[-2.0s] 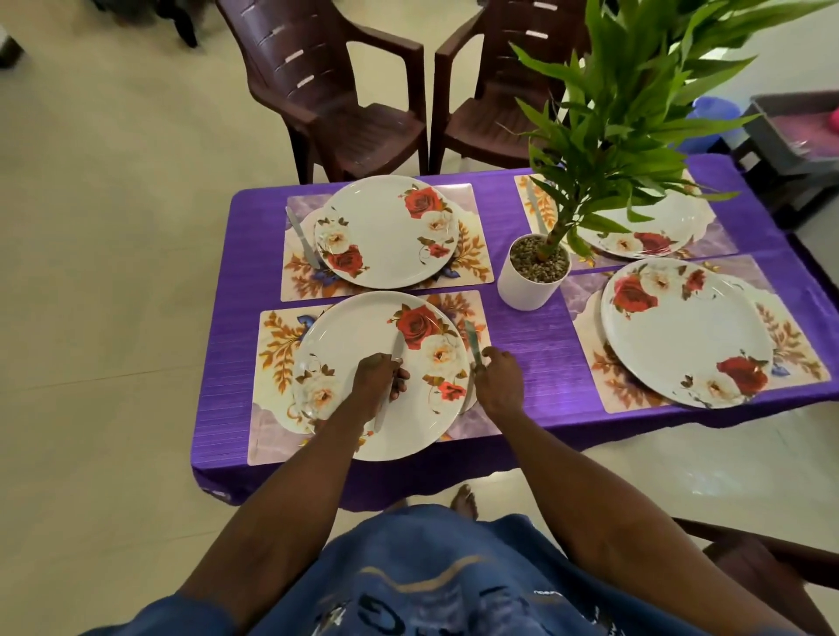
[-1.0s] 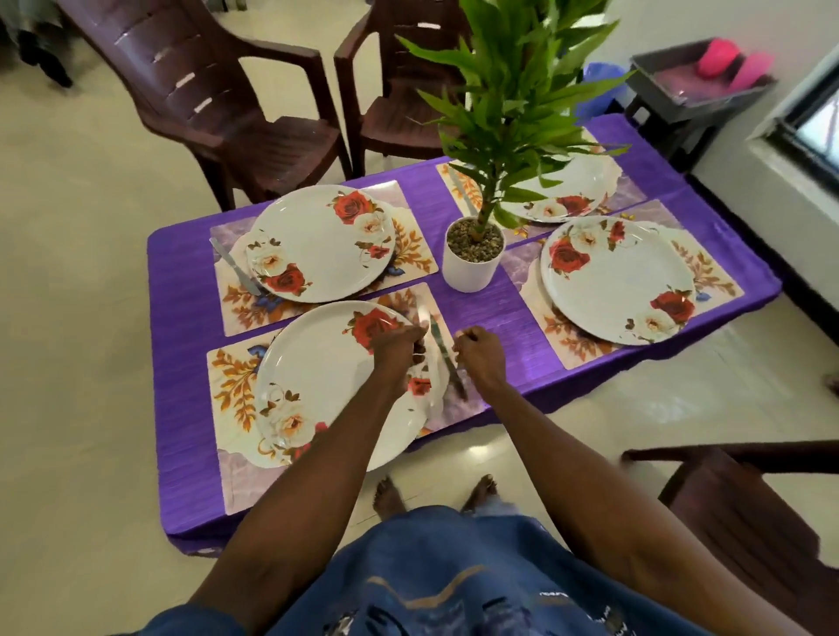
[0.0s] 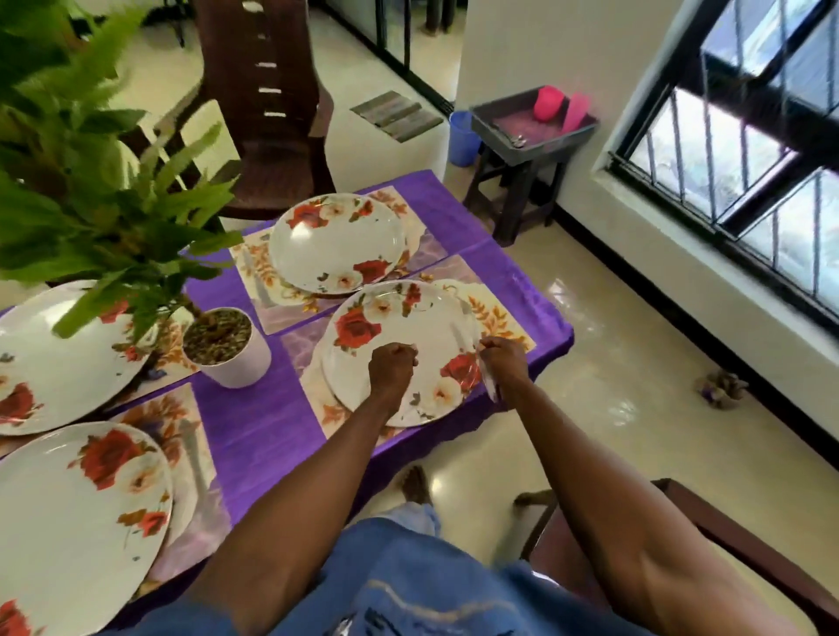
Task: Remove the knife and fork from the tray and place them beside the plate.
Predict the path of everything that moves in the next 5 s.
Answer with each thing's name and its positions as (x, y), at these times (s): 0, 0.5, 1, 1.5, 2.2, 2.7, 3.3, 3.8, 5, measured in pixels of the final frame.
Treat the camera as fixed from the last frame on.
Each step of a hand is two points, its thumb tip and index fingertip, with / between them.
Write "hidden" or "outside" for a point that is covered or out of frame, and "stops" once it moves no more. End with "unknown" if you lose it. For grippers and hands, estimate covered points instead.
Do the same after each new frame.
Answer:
steel table knife: (482, 365) (482, 313) (476, 304) (481, 311) (475, 303) stops
left hand: (413, 349)/(419, 357) (430, 307)/(437, 315) (434, 305)/(442, 313) (441, 306)/(449, 316) (518, 257)/(516, 265) (602, 256)/(598, 264) (551, 188)/(547, 196) (494, 133)/(492, 141) (511, 140)/(506, 140)
right hand: (487, 354)/(479, 345) (493, 313)/(482, 312) (496, 307)/(488, 310) (500, 303)/(491, 307) (549, 255)/(544, 261) (634, 247)/(630, 253) (588, 190)/(583, 194) (531, 129)/(529, 134) (535, 125)/(531, 128)

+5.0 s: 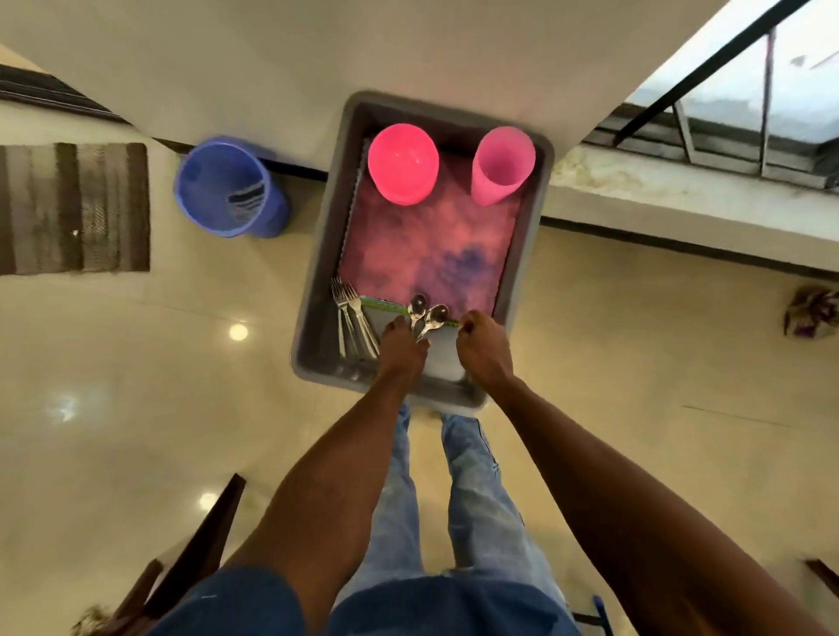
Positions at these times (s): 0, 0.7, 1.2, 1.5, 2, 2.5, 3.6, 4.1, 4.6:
steel spoon (bunch of spoons): (421, 325) (422, 327) (462, 338) (475, 394) (526, 598) outside outside outside outside
left hand: (424, 344)/(406, 333) (430, 332)/(435, 329) (469, 347)/(485, 346) (491, 405)/(501, 412) (527, 615)/(511, 614) outside outside outside outside
right hand: (471, 331)/(460, 326) (491, 334)/(476, 333) (518, 365)/(504, 367) (509, 446)/(493, 437) outside/(510, 625) outside outside outside outside

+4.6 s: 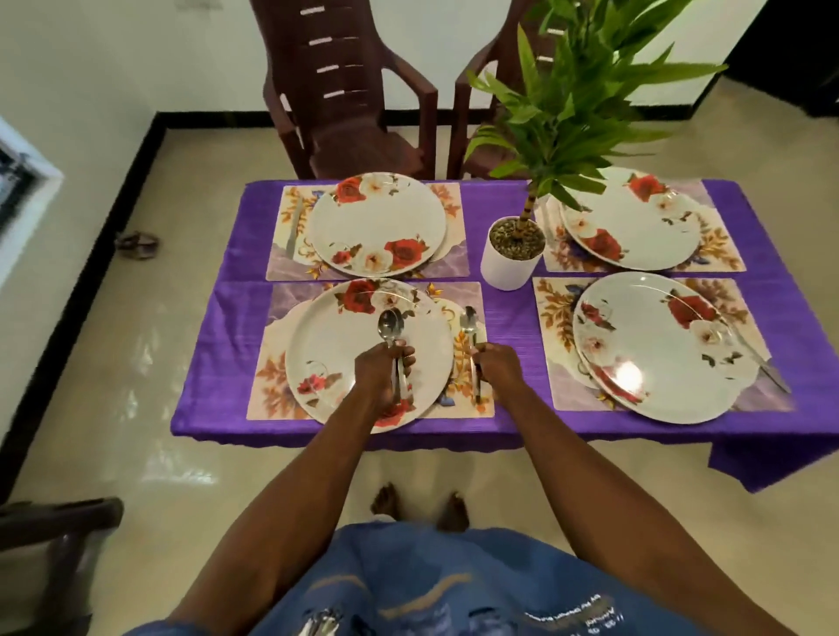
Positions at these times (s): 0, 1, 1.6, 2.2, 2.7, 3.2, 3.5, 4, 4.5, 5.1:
steel spoon: hidden hidden hidden (518, 366) (693, 367) (771, 358) (770, 344) (755, 336) (746, 346) (738, 347)
steel spoon (bunch of spoons): (393, 351) (376, 355) (408, 354) (510, 362) (657, 369) (695, 342) (717, 323) (720, 314) (740, 336) (727, 336)
left hand: (405, 347)/(413, 349) (383, 349)/(387, 353) (410, 352)/(423, 356) (520, 366)/(519, 371) (661, 371)/(670, 376) (701, 342)/(702, 343) (731, 320)/(724, 323) (734, 309)/(720, 312) (752, 330)/(741, 332) (738, 330)/(726, 331)
right hand: (473, 353)/(469, 352) (466, 348)/(467, 355) (470, 347)/(467, 355) (527, 372)/(520, 382) (697, 384)/(694, 384) (790, 380)/(772, 373) (790, 364)/(775, 361) (773, 346)/(771, 350) (768, 349)/(769, 355) (751, 354)/(757, 360)

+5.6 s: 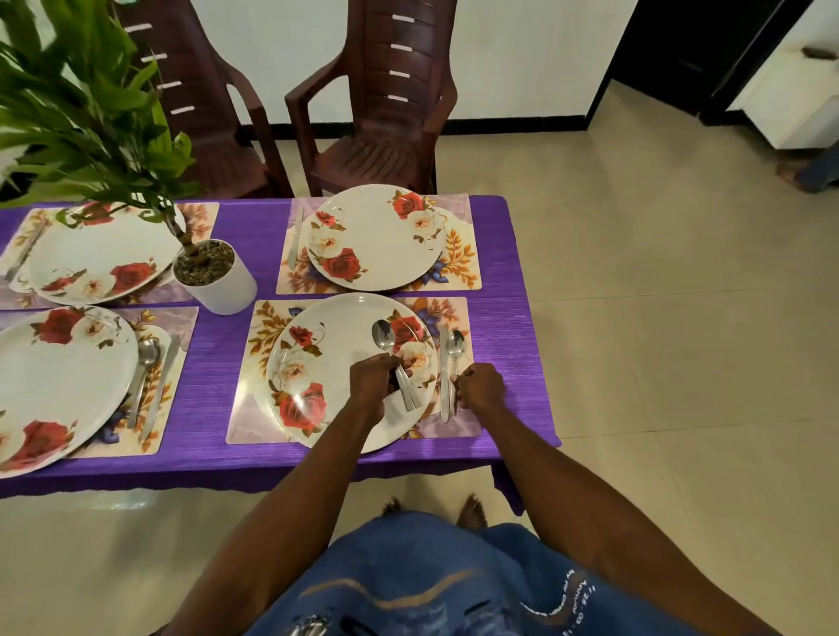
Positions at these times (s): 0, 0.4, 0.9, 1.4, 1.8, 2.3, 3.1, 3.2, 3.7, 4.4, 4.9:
steel spoon: hidden hidden hidden hidden hidden (617, 187) (497, 98) (484, 94) (417, 124) (314, 192) (288, 215)
steel spoon (bunch of spoons): (396, 363) (394, 364) (420, 355) (618, 341) (655, 300) (612, 190) (485, 118) (475, 111) (416, 146) (360, 218) (346, 211)
left hand: (401, 358)/(403, 358) (399, 356)/(401, 358) (423, 348)/(428, 351) (622, 341)/(626, 338) (663, 295)/(659, 298) (619, 184)/(617, 188) (485, 117)/(486, 112) (476, 115)/(479, 108) (416, 144)/(414, 139) (360, 214)/(355, 212) (343, 210)/(336, 208)
right hand: (452, 377)/(458, 386) (462, 379)/(462, 384) (474, 367)/(476, 380) (644, 333)/(639, 344) (681, 301)/(672, 313) (621, 196)/(618, 195) (507, 102)/(504, 103) (493, 100)/(491, 100) (424, 127)/(428, 128) (324, 188)/(330, 191) (288, 210)/(292, 217)

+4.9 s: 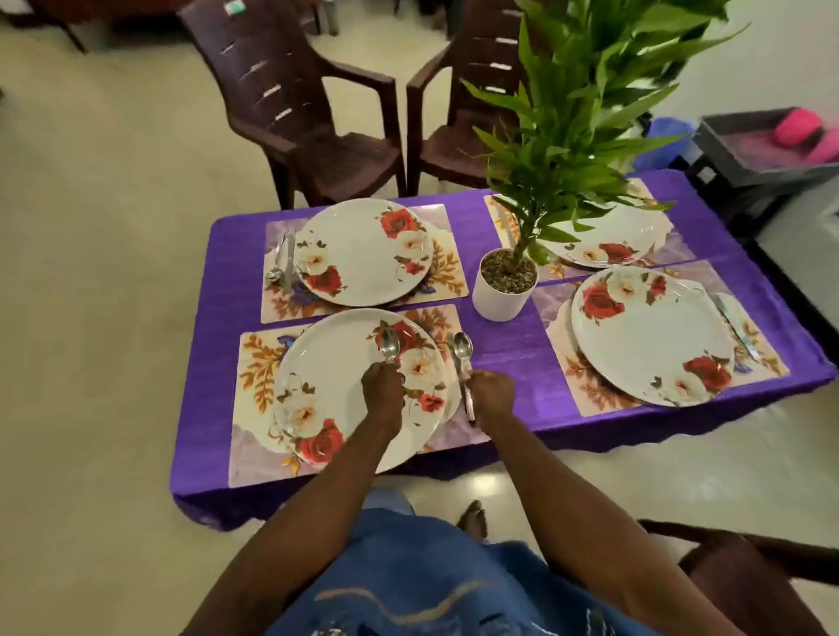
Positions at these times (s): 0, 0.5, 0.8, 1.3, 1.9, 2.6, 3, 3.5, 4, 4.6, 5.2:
steel table knife: (456, 365) (456, 365) (456, 365) (456, 365) (446, 381) (438, 377) (437, 380) (447, 359) (465, 370) stops
steel spoon: (467, 374) (452, 371) (451, 370) (457, 369) (453, 361) (446, 361) (443, 366) (439, 373) (442, 371) stops
steel spoon (bunch of spoons): (388, 365) (366, 375) (361, 374) (358, 377) (354, 376) (356, 372) (357, 369) (367, 364) (373, 361) (498, 362) (695, 362)
white floral plate: (363, 389) (363, 389) (363, 389) (363, 389) (361, 389) (345, 391) stops
left hand: (393, 370)/(402, 371) (374, 384)/(381, 378) (369, 382)/(376, 376) (367, 382)/(374, 380) (361, 383)/(369, 378) (361, 378)/(367, 374) (363, 375)/(369, 373) (371, 371)/(378, 368) (375, 367)/(383, 365) (505, 359)/(506, 359) (717, 358)/(717, 354)
right hand: (470, 383)/(464, 377) (461, 381)/(453, 381) (459, 379)/(452, 378) (459, 376)/(452, 379) (446, 381)/(442, 382) (440, 377)/(439, 387) (442, 376)/(443, 385) (439, 376)/(443, 382) (439, 375)/(446, 382) (533, 357)/(533, 372) (718, 372)/(709, 371)

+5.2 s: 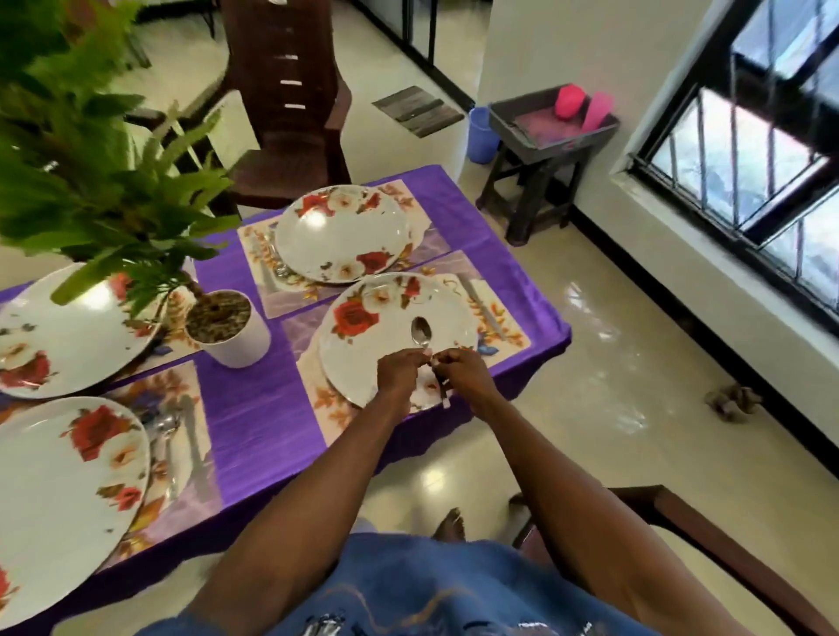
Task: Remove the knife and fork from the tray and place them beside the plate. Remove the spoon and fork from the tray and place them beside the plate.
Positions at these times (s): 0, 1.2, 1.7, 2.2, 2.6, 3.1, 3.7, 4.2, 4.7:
steel spoon (bunch of spoons): (431, 359) (485, 299) (484, 301) (487, 304) (485, 302) (477, 303) (477, 303) hidden hidden
left hand: (426, 358)/(430, 352) (444, 284)/(451, 283) (455, 285)/(458, 287) (453, 297)/(456, 300) (460, 281)/(464, 284) (568, 226)/(567, 228) (589, 215)/(585, 222) (523, 143)/(520, 150) (493, 104)/(490, 111)
right hand: (436, 369)/(428, 371) (500, 297)/(492, 300) (501, 295)/(494, 297) (497, 297)/(494, 295) (495, 295)/(495, 292) (599, 224)/(590, 227) (619, 212)/(612, 217) (560, 137)/(557, 143) (526, 108)/(523, 110)

